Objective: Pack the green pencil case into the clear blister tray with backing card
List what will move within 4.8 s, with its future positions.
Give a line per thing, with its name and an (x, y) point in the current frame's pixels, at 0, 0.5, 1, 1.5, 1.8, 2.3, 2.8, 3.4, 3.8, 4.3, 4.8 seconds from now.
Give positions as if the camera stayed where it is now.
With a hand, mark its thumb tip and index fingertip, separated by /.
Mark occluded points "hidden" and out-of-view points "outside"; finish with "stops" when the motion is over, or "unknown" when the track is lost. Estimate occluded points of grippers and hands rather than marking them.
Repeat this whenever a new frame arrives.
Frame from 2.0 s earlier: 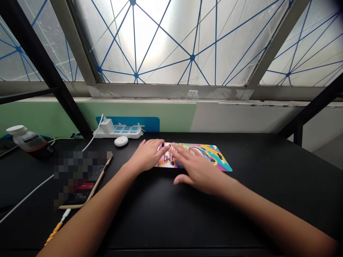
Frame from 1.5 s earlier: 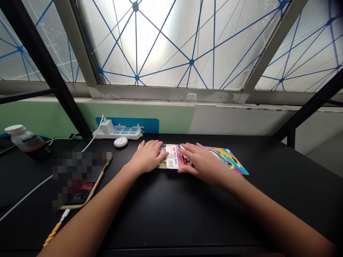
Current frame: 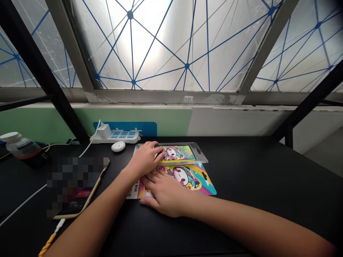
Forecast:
green pencil case with cartoon lids: (168, 153) (168, 155) (167, 153) (176, 178) (170, 184) (173, 184) (174, 181) (177, 181) (176, 181) (176, 184) (174, 180)
left hand: (164, 153)/(164, 150) (162, 152)/(161, 151) (159, 152)/(154, 143) (148, 182)/(156, 177) (147, 197)/(149, 172) (146, 196)/(140, 159) (144, 185)/(142, 169) (148, 186)/(145, 168) (147, 194)/(141, 160) (136, 179)/(145, 170) (137, 179)/(141, 163)
right hand: (140, 200)/(138, 177) (178, 153)/(180, 148) (178, 153)/(182, 145) (207, 184)/(199, 177) (198, 204)/(194, 187) (203, 169)/(199, 172) (206, 194)/(197, 170) (199, 171)/(209, 175) (168, 172)/(173, 170) (188, 222)/(184, 207) (209, 186)/(204, 167)

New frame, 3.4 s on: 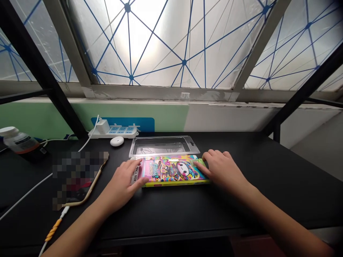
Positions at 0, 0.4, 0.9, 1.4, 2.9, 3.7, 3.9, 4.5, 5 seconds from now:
colorful printed backing card: (166, 169) (166, 169) (166, 169) (166, 169) (167, 171) (193, 171) (205, 164) (214, 162) (220, 160)
clear plastic blister tray: (164, 146) (164, 146) (164, 146) (164, 146) (161, 145) (151, 151) (150, 155) (152, 159) (151, 158)
green pencil case with cartoon lids: (174, 172) (173, 171) (173, 174) (171, 171) (159, 145) (149, 151) (148, 154) (150, 159) (150, 158)
left hand: (147, 176)/(144, 161) (147, 184)/(141, 153) (136, 169)/(144, 163) (137, 170)/(140, 156) (165, 146)/(158, 136) (159, 142)/(154, 146) (164, 149)/(157, 148) (166, 152)/(165, 145) (165, 151)/(163, 145)
right hand: (194, 162)/(203, 166) (166, 164)/(170, 163) (183, 204)/(180, 192) (203, 175)/(198, 159) (168, 186)/(165, 163) (190, 153)/(198, 155) (199, 151)/(207, 154) (195, 151)/(200, 154) (197, 149)/(202, 151)

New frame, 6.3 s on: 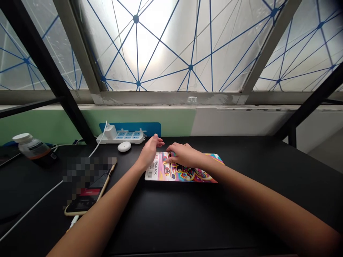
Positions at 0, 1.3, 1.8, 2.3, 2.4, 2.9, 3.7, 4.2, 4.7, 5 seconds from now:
colorful printed backing card: (185, 168) (180, 172) (183, 144) (180, 156) (179, 160) (173, 159) (186, 160) (202, 161) (217, 162) (218, 162)
clear plastic blister tray: hidden (183, 157) (187, 156) (185, 163) (184, 163) (181, 163) (176, 162) (175, 161) (172, 161) (169, 159)
green pencil case with cartoon lids: hidden (181, 159) (185, 155) (182, 165) hidden hidden hidden hidden (171, 161) (167, 159)
left hand: (157, 135)/(163, 142) (175, 168)/(173, 149) (181, 160)/(177, 141) (184, 168)/(172, 159) (184, 163)/(172, 160) (179, 160)/(174, 150) (181, 178)/(177, 148) (176, 152)/(171, 141) (182, 159)/(181, 146) (181, 161)/(175, 148)
right hand: (166, 160)/(168, 152) (194, 166)/(191, 154) (197, 161)/(197, 147) (195, 170)/(187, 159) (190, 174)/(182, 159) (184, 183)/(176, 158) (195, 177)/(188, 157) (187, 183)/(177, 159) (182, 183)/(175, 156) (188, 173)/(178, 155)

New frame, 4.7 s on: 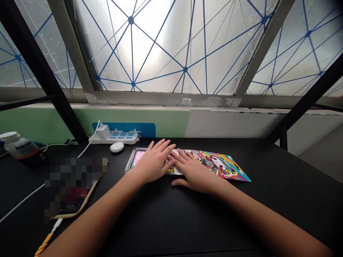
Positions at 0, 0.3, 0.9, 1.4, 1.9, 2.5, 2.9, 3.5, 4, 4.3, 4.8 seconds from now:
colorful printed backing card: (209, 163) (209, 163) (216, 199) (175, 181) stops
clear plastic blister tray: (162, 161) (159, 160) (160, 155) (169, 154) stops
green pencil case with cartoon lids: (162, 161) (159, 160) (160, 154) (164, 153) (164, 153) (164, 153) (166, 154) (171, 154) (171, 152) (171, 148) (171, 186)
left hand: (174, 160)/(173, 147) (173, 161)/(168, 149) (171, 155)/(167, 146) (175, 155)/(171, 145) (175, 155)/(172, 145) (176, 155)/(173, 145) (162, 146)/(162, 145) (162, 148)/(159, 146) (163, 153)/(157, 143) (159, 154)/(157, 143) (147, 204)/(148, 176)
right hand: (172, 185)/(167, 157) (179, 175)/(171, 156) (184, 210)/(170, 198) (144, 204)/(138, 185) (149, 197)/(141, 190) (149, 193)/(144, 191) (169, 157)/(170, 159) (178, 156)/(181, 148) (179, 156)/(184, 146) (186, 154)/(187, 142) (197, 201)/(194, 186)

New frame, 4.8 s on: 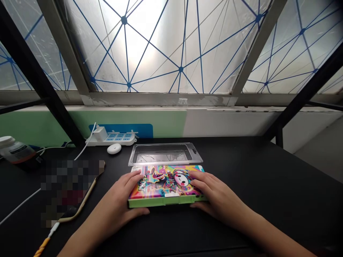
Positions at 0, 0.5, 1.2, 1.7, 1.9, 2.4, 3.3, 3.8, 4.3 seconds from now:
green pencil case with cartoon lids: (168, 187) (173, 190) (174, 183) (170, 187) (171, 188) (172, 184) (171, 183) (172, 182) (165, 150)
left hand: (144, 206)/(145, 177) (144, 205)/(140, 167) (145, 191)/(145, 178) (144, 193)/(140, 168) (148, 206)/(138, 163) (148, 203)/(134, 161) (131, 187)/(134, 170) (139, 186)/(133, 161) (151, 152)/(145, 141)
right hand: (193, 201)/(190, 186) (198, 179)/(194, 173) (202, 181)/(199, 169) (189, 175)/(188, 173) (168, 178)/(169, 174) (164, 173)/(166, 171) (204, 200)/(196, 171) (200, 196)/(199, 166) (185, 156)/(184, 141)

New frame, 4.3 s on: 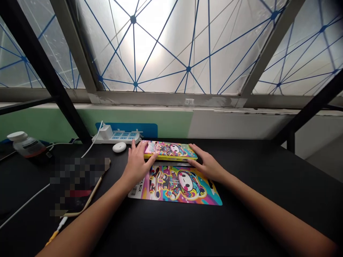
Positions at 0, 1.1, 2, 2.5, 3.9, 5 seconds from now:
colorful printed backing card: (174, 183) (182, 192) (215, 172) (225, 175) (219, 171) (181, 165)
clear plastic blister tray: (169, 158) (161, 153) (156, 165) (155, 165) (180, 167) hidden
green pencil case with cartoon lids: (169, 151) (159, 153) (153, 164) (153, 164) (179, 166) hidden
left hand: (156, 153)/(150, 142) (156, 154)/(153, 147) (159, 161)/(156, 150) (159, 162)/(157, 152) (153, 144)/(155, 144) (158, 158)/(155, 147)
right hand: (190, 158)/(189, 142) (175, 182)/(178, 176) (197, 156)/(197, 160) (198, 160)/(204, 167) (204, 164)/(202, 155) (190, 159)/(195, 158)

